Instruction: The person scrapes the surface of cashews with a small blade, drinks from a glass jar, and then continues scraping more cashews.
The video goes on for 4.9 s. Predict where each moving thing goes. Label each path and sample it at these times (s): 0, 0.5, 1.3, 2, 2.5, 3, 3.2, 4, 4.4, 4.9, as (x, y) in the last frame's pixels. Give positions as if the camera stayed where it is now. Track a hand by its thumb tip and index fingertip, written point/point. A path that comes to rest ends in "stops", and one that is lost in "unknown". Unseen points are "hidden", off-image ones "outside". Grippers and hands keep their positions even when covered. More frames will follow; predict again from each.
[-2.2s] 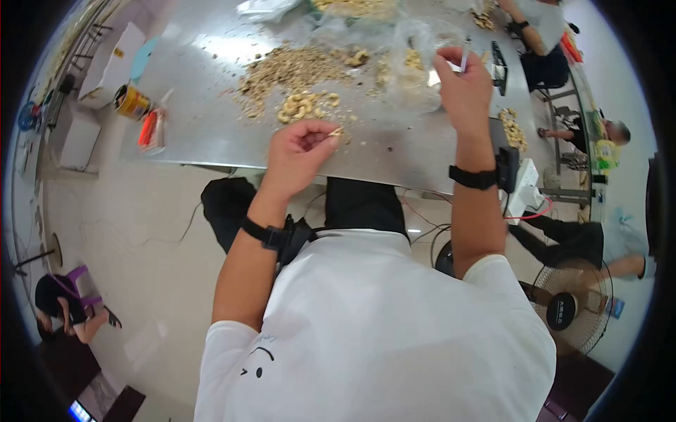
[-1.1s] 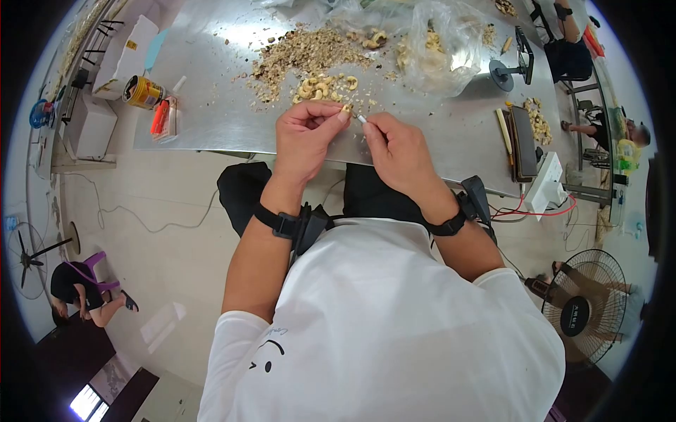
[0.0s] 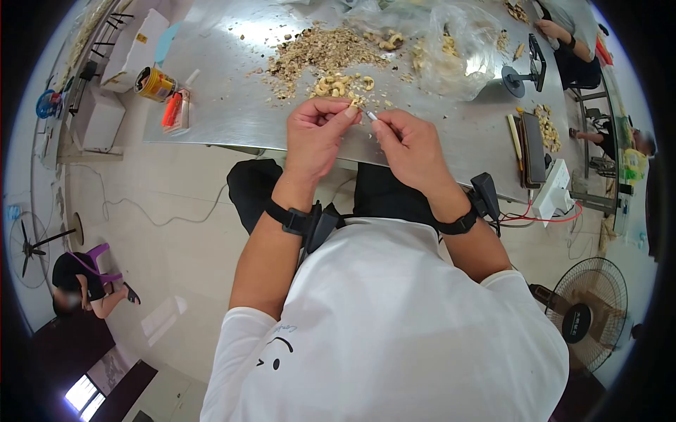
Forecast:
small silver scraping blade: (372, 116) (369, 113) (370, 113) (366, 115) (366, 118) (373, 112) (366, 119) (383, 108) (378, 111) (371, 121)
right hand: (378, 125)/(378, 124) (375, 123)/(375, 121) (375, 123)/(375, 120) (373, 125)/(373, 122) (374, 129)/(375, 126) (379, 122)/(381, 121) (375, 128)/(375, 125) (388, 118)/(389, 116) (384, 122)/(384, 119) (380, 131)/(379, 128)

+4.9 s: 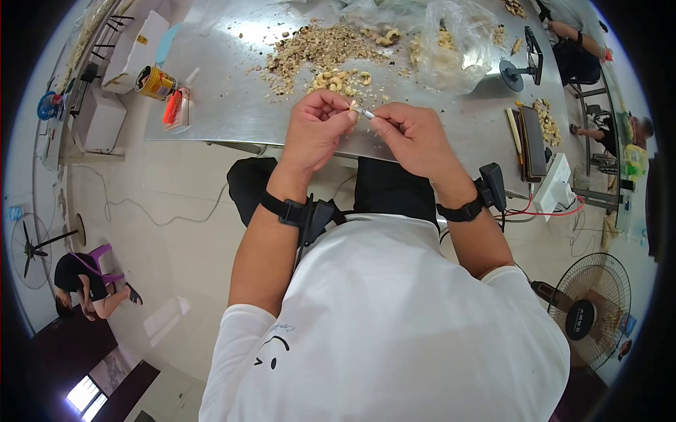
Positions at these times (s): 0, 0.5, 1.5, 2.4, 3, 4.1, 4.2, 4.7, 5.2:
small silver scraping blade: (368, 114) (379, 107) (375, 109) (375, 111) (376, 109) (371, 111) stops
left hand: (351, 114)/(344, 104) (351, 113)/(345, 104) (342, 106)/(344, 98) (346, 107)/(347, 95) (353, 103)/(350, 98) (346, 108)/(341, 100) (350, 109)/(342, 100) (349, 109)/(343, 97) (340, 103)/(341, 92)
right hand: (376, 123)/(376, 121) (386, 115)/(387, 111) (381, 117)/(380, 113) (382, 121)/(384, 127) (387, 118)/(388, 121) (376, 119)/(377, 119) stops

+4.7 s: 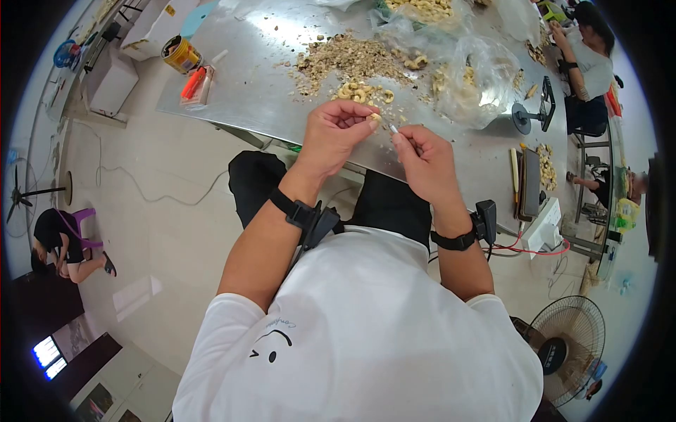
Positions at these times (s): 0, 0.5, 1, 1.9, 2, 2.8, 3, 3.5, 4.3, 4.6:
right hand: (397, 139)/(395, 138) (396, 140)/(396, 138) (396, 141)/(395, 138) (399, 139)/(399, 138) (401, 134)/(402, 132) (402, 129)/(402, 126) (395, 135)/(394, 131) stops

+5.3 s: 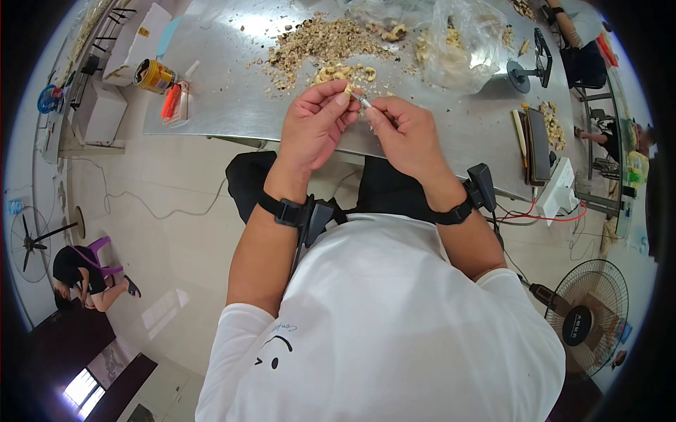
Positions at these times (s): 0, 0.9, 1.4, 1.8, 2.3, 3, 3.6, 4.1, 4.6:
small silver scraping blade: (364, 103) (368, 103) (379, 97) (370, 101) (375, 95) (400, 98) (426, 3) (399, 81) (424, 116)
pale cashew nut: (348, 91) (351, 94) (351, 93) (350, 89) (349, 91) (364, 105) (401, 3) hidden hidden
left hand: (340, 97)/(346, 82) (348, 101)/(346, 88) (347, 101)/(347, 87) (339, 94)/(347, 86) (334, 92)/(342, 87) (352, 105)/(355, 102) (348, 104)/(354, 88) (353, 124)/(355, 113) (376, 107)/(388, 85)
right hand: (371, 112)/(370, 109) (375, 114)/(375, 111) (380, 107)/(383, 100) (374, 111)/(373, 108) (372, 105)/(371, 103) (366, 111)/(368, 111) (404, 8)/(407, 13) (418, 92)/(421, 89) (404, 135)/(430, 90)

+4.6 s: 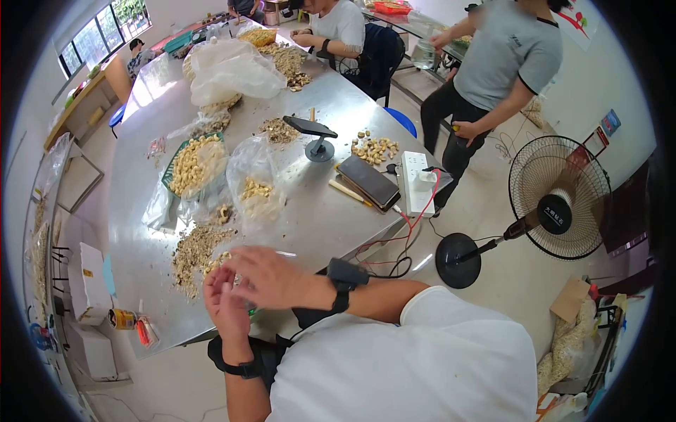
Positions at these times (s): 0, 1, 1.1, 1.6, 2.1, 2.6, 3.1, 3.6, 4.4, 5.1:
clear glass jar with handle: (425, 54) (425, 54) (355, 134) (312, 195) (300, 207) (304, 205) (308, 211) (304, 215) (305, 239) (366, 240)
left hand: (222, 287)/(221, 270) (211, 323)/(210, 303) (226, 317)/(225, 302) (245, 306)/(241, 294) (241, 305)/(237, 294) (229, 315)/(224, 305) (222, 317)/(216, 308) (213, 332)/(207, 325) outside (335, 235)/(333, 215)
right hand: (239, 292)/(230, 262) (310, 167)/(339, 128) (336, 146)/(373, 114) (309, 204)/(328, 173) (296, 212)/(313, 183) (321, 187)/(313, 179) (325, 193)/(318, 190) (325, 206)/(324, 207) (327, 235)/(336, 237) (394, 248)/(401, 241)

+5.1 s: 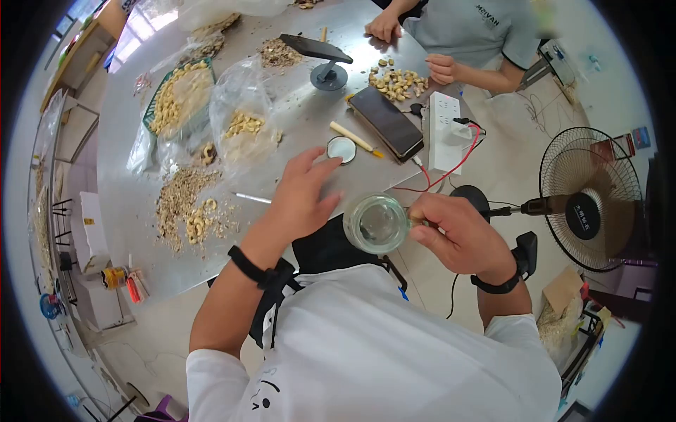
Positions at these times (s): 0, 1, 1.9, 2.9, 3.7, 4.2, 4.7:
clear glass jar with handle: (376, 223) (248, 301) (168, 401) (152, 414) (170, 413) (192, 360) (185, 358)
yellow and black jar lid: (341, 150) (232, 217) (177, 375) (166, 383) (164, 390) (169, 384) (168, 384)
left hand: (338, 192)/(337, 166) (248, 224)/(228, 191) (194, 376)/(185, 379) (187, 385)/(176, 389) (188, 390)/(170, 389) (194, 381)/(175, 381) (191, 381)/(172, 382)
right hand: (412, 235)/(423, 227) (270, 341)/(311, 259) outside/(164, 393) outside outside/(165, 407) (206, 363)/(200, 355) (203, 358)/(199, 352)

